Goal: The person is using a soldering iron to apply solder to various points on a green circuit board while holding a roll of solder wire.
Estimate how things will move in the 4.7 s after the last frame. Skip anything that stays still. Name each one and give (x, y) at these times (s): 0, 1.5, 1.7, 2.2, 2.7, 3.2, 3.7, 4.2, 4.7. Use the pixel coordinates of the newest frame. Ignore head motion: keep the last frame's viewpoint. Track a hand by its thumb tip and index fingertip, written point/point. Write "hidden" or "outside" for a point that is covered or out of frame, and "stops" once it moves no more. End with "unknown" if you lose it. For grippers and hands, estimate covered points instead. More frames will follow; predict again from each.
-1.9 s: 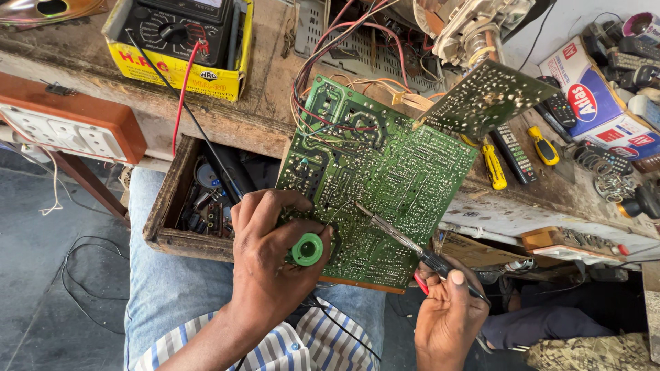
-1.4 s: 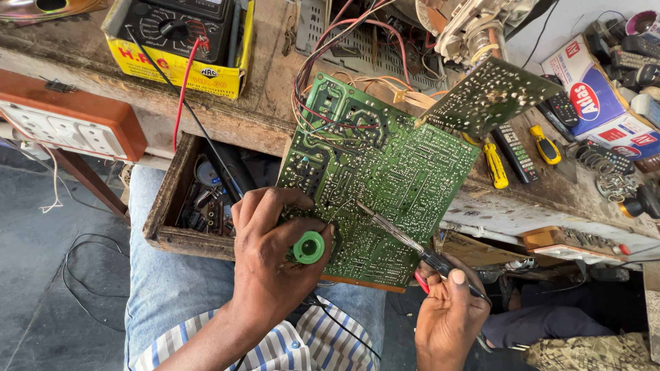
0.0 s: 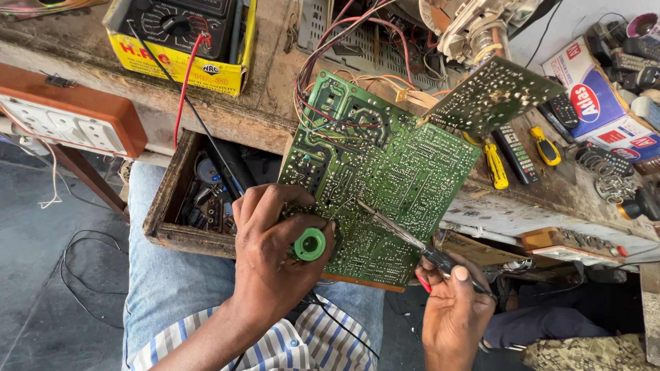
soldering iron with black handle: (429, 251) (441, 243) (449, 246) (442, 244) (444, 247) stops
right hand: (460, 270)/(450, 256) (487, 264)/(478, 246) (496, 267)/(482, 251) (487, 264)/(477, 248) (487, 265)/(476, 252) (488, 267)/(475, 254) (484, 268)/(471, 255) stops

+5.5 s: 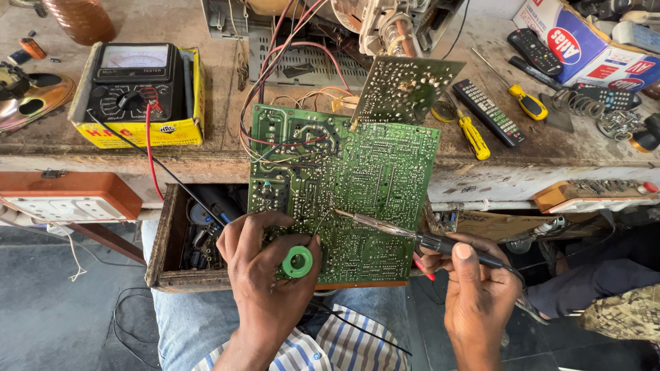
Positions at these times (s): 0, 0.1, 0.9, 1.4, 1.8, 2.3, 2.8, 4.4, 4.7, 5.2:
soldering iron with black handle: (422, 238) (421, 238) (421, 238) (427, 239) (439, 245) (416, 248) (403, 247) (397, 250) stops
green spool of solder wire: (297, 261) (298, 261) (299, 260) (295, 262) (243, 334) (247, 295) (259, 281) (261, 278) stops
left hand: (316, 244)/(307, 240) (316, 244)/(307, 240) (318, 242)/(309, 239) (315, 245)/(307, 239) (275, 302)/(264, 297) (273, 272)/(261, 272) (280, 260)/(271, 260) stops
right hand: (459, 247)/(448, 236) (460, 247)/(448, 237) (462, 247)/(448, 235) (469, 249)/(456, 238) (484, 255)/(467, 244) (461, 259)/(444, 246) (441, 258)/(426, 247) (433, 262)/(423, 248) stops

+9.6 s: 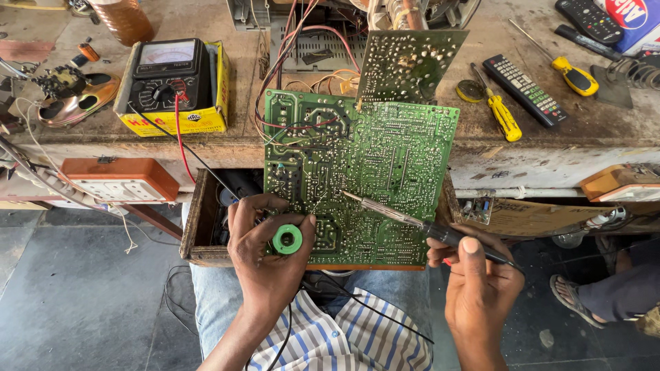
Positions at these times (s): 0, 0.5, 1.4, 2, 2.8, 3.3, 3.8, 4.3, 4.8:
right hand: (469, 240)/(455, 229) (461, 239)/(446, 228) (463, 239)/(447, 230) (457, 240)/(444, 228) stops

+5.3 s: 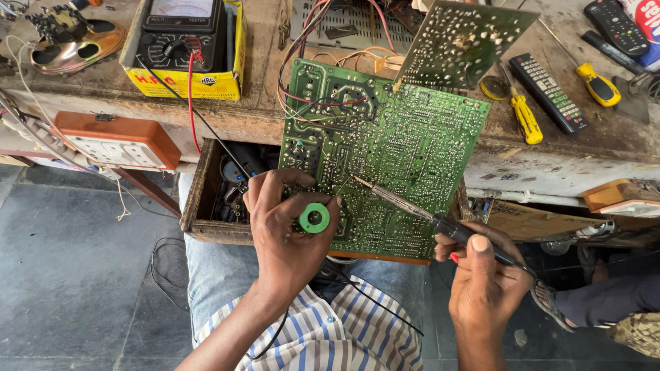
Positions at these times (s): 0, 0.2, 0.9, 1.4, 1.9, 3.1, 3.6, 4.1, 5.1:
soldering iron with black handle: (436, 221) (436, 221) (435, 225) (445, 222) (441, 221) (421, 251) (432, 239) (436, 239) (437, 228)
green spool of solder wire: (313, 217) (314, 217) (312, 216) (310, 214) (310, 215) (301, 210) (302, 212) (305, 212) (316, 216)
right hand: (478, 239)/(465, 227) (478, 239)/(466, 228) (475, 246)/(465, 231) (486, 243)/(474, 226) (483, 240)/(470, 224) (443, 285)/(453, 260) (464, 268)/(464, 242) (470, 266)/(466, 243) (476, 250)/(468, 232)

